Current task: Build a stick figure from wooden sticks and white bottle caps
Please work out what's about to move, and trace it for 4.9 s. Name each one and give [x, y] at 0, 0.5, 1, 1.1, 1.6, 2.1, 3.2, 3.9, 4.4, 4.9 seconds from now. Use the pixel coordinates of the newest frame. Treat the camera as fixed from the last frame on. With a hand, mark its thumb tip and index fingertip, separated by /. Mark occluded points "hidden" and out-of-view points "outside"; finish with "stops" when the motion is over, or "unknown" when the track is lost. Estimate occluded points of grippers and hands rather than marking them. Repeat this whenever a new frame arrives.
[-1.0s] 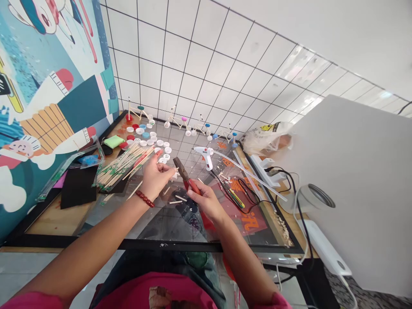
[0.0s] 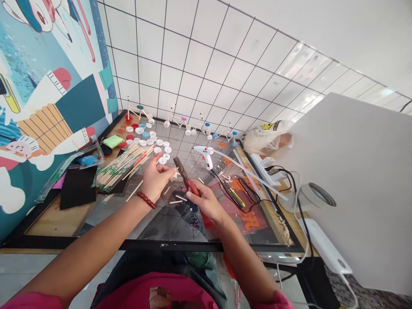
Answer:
red-handled pliers: [185, 178] [183, 176] [185, 175] [190, 172] [199, 164] [200, 167] [186, 176] stops
pair of short wooden sticks: [174, 169] [174, 168] [176, 168] [179, 169] [187, 183] [188, 183] [176, 168] stops
left hand: [179, 168]/[162, 152] [178, 166]/[163, 152] [178, 167]/[163, 147] [180, 168]/[166, 150] [188, 181]/[179, 168] [189, 184]/[178, 166] [182, 165]/[164, 151] [179, 163]/[162, 151] stops
right hand: [185, 192]/[183, 184] [190, 191]/[187, 189] [190, 191]/[185, 185] [189, 191]/[190, 185] [190, 182]/[203, 189] [191, 183]/[204, 189] [186, 202]/[192, 196] [187, 203]/[187, 195] [185, 201]/[185, 195] unknown

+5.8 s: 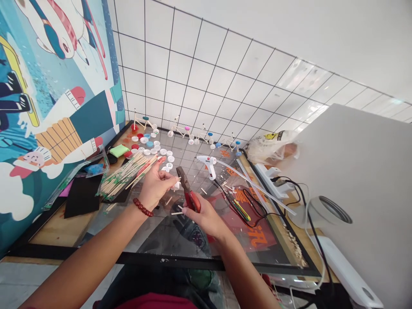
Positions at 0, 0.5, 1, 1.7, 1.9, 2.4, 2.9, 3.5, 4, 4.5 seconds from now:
red-handled pliers: [187, 189] [188, 189] [185, 188] [194, 183] [201, 186] [206, 199] stops
pair of short wooden sticks: [178, 179] [178, 178] [176, 178] [175, 178] [175, 175] [180, 180] [188, 186] [197, 185] [194, 187] [187, 183]
left hand: [180, 178]/[166, 158] [181, 178]/[167, 158] [179, 178]/[165, 160] [179, 178]/[164, 160] [179, 177]/[165, 160] [183, 178]/[169, 163] [189, 184]/[177, 165] [189, 185]/[175, 166] [193, 188]/[180, 170] [191, 187]/[179, 171]
right hand: [183, 210]/[186, 204] [185, 204]/[186, 201] [183, 198]/[184, 200] [189, 191]/[193, 188] [196, 196]/[206, 192] [208, 204]/[213, 203] [196, 197]/[198, 190] [207, 181]/[206, 184] [199, 187]/[199, 185] [203, 204]/[210, 199]

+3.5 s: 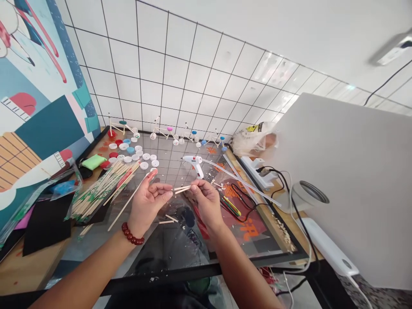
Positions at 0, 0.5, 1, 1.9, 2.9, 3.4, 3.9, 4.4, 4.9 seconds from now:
red-handled pliers: [194, 206] [196, 203] [196, 201] [194, 200] [188, 204] stops
pair of short wooden sticks: [182, 189] [179, 193] [172, 189] [169, 188] [174, 196] stops
left hand: [172, 191]/[158, 171] [177, 194]/[164, 175] [174, 193]/[162, 176] [171, 193]/[159, 173] [174, 199]/[164, 175] [175, 199]/[161, 172] [174, 199]/[158, 173] stops
right hand: [191, 184]/[191, 187] [183, 192]/[184, 189] [192, 206]/[199, 200] [190, 219]/[188, 211] [192, 238]/[182, 210] [192, 238]/[182, 211] [187, 233]/[179, 213] [188, 232]/[182, 219] [185, 232]/[180, 220]

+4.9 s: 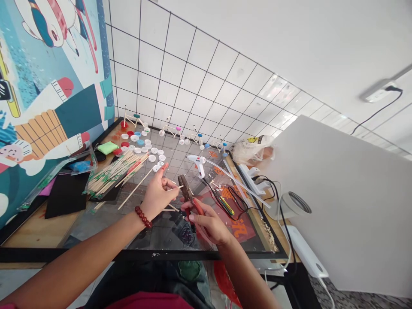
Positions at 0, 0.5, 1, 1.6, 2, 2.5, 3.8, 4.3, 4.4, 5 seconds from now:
red-handled pliers: [190, 197] [190, 197] [189, 196] [192, 192] [200, 191] [199, 198] hidden hidden hidden [212, 205]
pair of short wooden sticks: [180, 187] [179, 187] [179, 187] [179, 186] [180, 183] [181, 184] [169, 171] [183, 188] [184, 189] [190, 188]
left hand: [178, 190]/[167, 166] [179, 190]/[167, 166] [180, 190]/[169, 166] [183, 186]/[169, 169] [181, 182]/[165, 165] [183, 183]/[169, 168] [168, 169]/[159, 161] [187, 188]/[176, 174] [188, 188]/[177, 173] [189, 195]/[180, 174]
right hand: [188, 218]/[183, 208] [187, 218]/[185, 213] [187, 212]/[186, 215] [201, 205]/[195, 204] [196, 201]/[201, 204] [195, 207]/[203, 209] [171, 215]/[178, 193] [187, 187]/[182, 185] [188, 186]/[183, 188] [198, 183]/[192, 185]

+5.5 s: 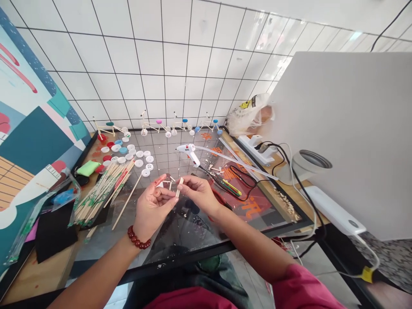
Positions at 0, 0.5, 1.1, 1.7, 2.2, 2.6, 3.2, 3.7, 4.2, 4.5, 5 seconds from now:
red-handled pliers: [212, 192] [212, 192] [212, 192] [212, 192] [212, 192] [212, 192] [212, 192] [207, 189] [208, 184] [202, 193] [195, 195]
pair of short wooden sticks: [179, 188] [181, 189] [181, 188] [180, 189] [180, 191] [175, 186] [176, 191] [172, 185] [176, 190] [178, 192] [179, 196]
left hand: [180, 198]/[166, 176] [180, 198]/[166, 176] [180, 194]/[169, 178] [181, 199]/[169, 177] [178, 192]/[166, 174] [179, 193]/[161, 172] [179, 195]/[157, 169] [175, 190]/[155, 169] [177, 196]/[159, 168] [179, 198]/[162, 170] [179, 201]/[165, 174]
right hand: [177, 186]/[177, 186] [178, 190]/[179, 192] [179, 189]/[181, 191] [179, 190]/[180, 193] [180, 187]/[180, 190] [172, 200]/[173, 180] [177, 188]/[174, 185] [199, 196]/[206, 189] [204, 192]/[207, 196] [210, 220]/[197, 208] [212, 223]/[192, 215]

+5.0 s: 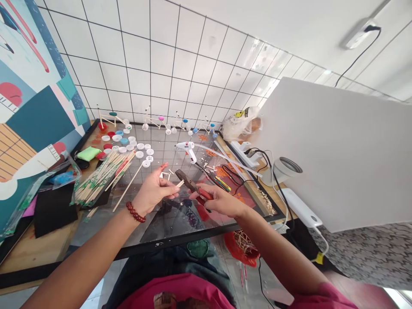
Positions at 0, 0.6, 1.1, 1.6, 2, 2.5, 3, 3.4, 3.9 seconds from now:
left hand: [181, 187]/[167, 165] [179, 192]/[171, 173] [180, 192]/[169, 170] [179, 189]/[168, 168] [177, 184]/[166, 168] [178, 183]/[166, 168] [177, 185]/[168, 170] [178, 186]/[165, 170] [175, 184]/[164, 170]
right hand: [208, 208]/[190, 201] [208, 208]/[193, 204] [209, 205]/[201, 205] [208, 209]/[202, 203] [208, 208]/[196, 201] [205, 206]/[193, 200] [204, 205]/[193, 201] [201, 206]/[197, 203] [201, 209]/[191, 202]

